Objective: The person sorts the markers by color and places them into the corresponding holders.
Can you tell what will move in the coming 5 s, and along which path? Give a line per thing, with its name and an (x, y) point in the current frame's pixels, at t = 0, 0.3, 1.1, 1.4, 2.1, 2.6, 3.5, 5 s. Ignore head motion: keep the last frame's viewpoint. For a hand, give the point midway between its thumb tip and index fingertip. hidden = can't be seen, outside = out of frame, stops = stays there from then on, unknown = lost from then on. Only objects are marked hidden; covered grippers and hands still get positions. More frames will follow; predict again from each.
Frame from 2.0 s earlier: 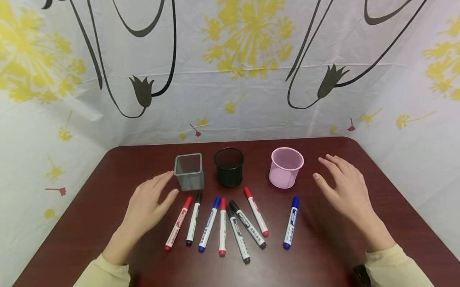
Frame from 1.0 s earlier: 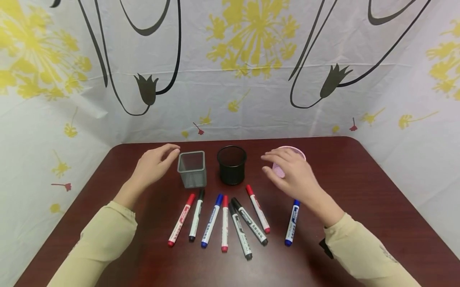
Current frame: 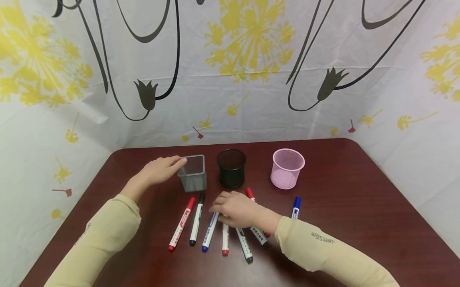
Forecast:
blue-capped white marker: (212, 226) (211, 226) (211, 227) (210, 228) (213, 225) (216, 226) (218, 220) (218, 157)
right hand: (218, 214) (217, 221) (216, 222) (215, 222) (217, 224) (220, 226) (219, 222) (221, 162)

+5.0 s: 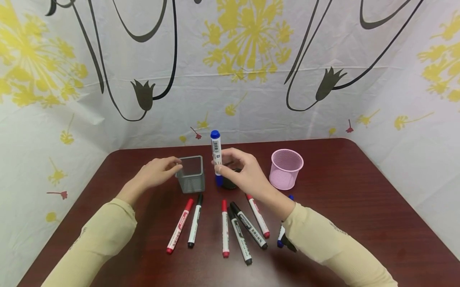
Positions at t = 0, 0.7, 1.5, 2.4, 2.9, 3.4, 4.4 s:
blue-capped white marker: (217, 159) (216, 143) (209, 135) (203, 133) (196, 136) (188, 143) (188, 176)
right hand: (219, 163) (217, 147) (212, 139) (205, 136) (198, 138) (190, 145) (206, 146)

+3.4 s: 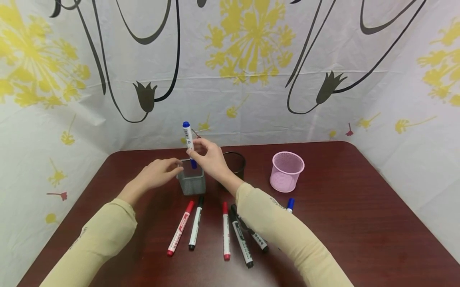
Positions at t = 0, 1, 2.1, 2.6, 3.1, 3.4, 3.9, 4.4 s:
blue-capped white marker: (190, 145) (190, 178) stops
right hand: (193, 147) (208, 148) (238, 167) (246, 179) (254, 186) (259, 191) (266, 199) (275, 208)

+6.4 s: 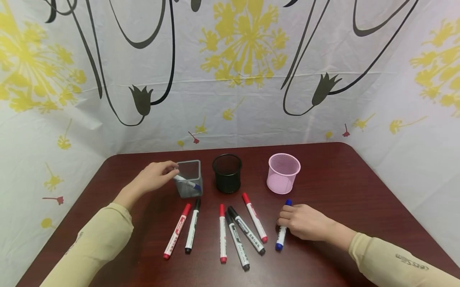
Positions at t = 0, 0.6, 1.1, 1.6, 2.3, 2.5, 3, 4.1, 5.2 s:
blue-capped white marker: (283, 227) (277, 225) (273, 224) (267, 222) (254, 221) (251, 220) (239, 216) (225, 202) (207, 173)
right hand: (290, 223) (283, 223) (277, 223) (270, 224) (254, 224) (251, 223) (243, 217) (227, 204) (209, 175)

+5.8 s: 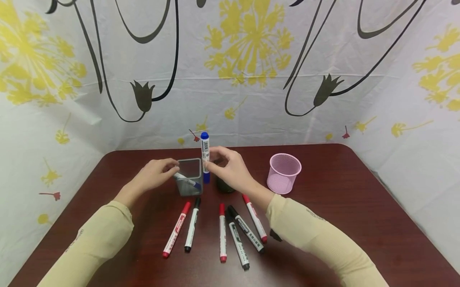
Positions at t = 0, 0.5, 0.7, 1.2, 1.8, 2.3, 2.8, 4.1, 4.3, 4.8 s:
blue-capped white marker: (206, 158) (202, 150) (199, 149) (195, 148) (191, 148) (191, 175) stops
left hand: (183, 168) (182, 167) (182, 167) (183, 167) (182, 167) (183, 167) (183, 168) (183, 168) (181, 163) (191, 189)
right hand: (209, 159) (204, 150) (201, 149) (198, 148) (193, 148) (197, 150) (215, 150) (243, 162) stops

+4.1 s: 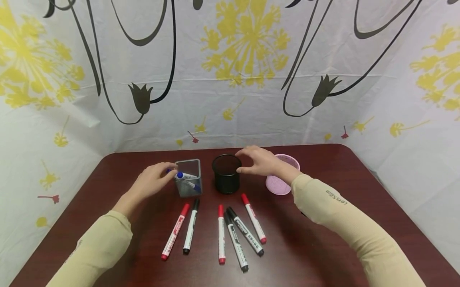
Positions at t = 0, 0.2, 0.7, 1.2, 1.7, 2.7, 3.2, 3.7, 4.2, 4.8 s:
black-capped white marker: (191, 226) (191, 226) (191, 226) (191, 226) (190, 224) (196, 230) (204, 239) (208, 237) (212, 226) (217, 206)
left hand: (181, 170) (179, 165) (188, 190) (199, 234) (195, 237) (208, 239) (214, 243) (219, 240) (219, 221) (224, 199)

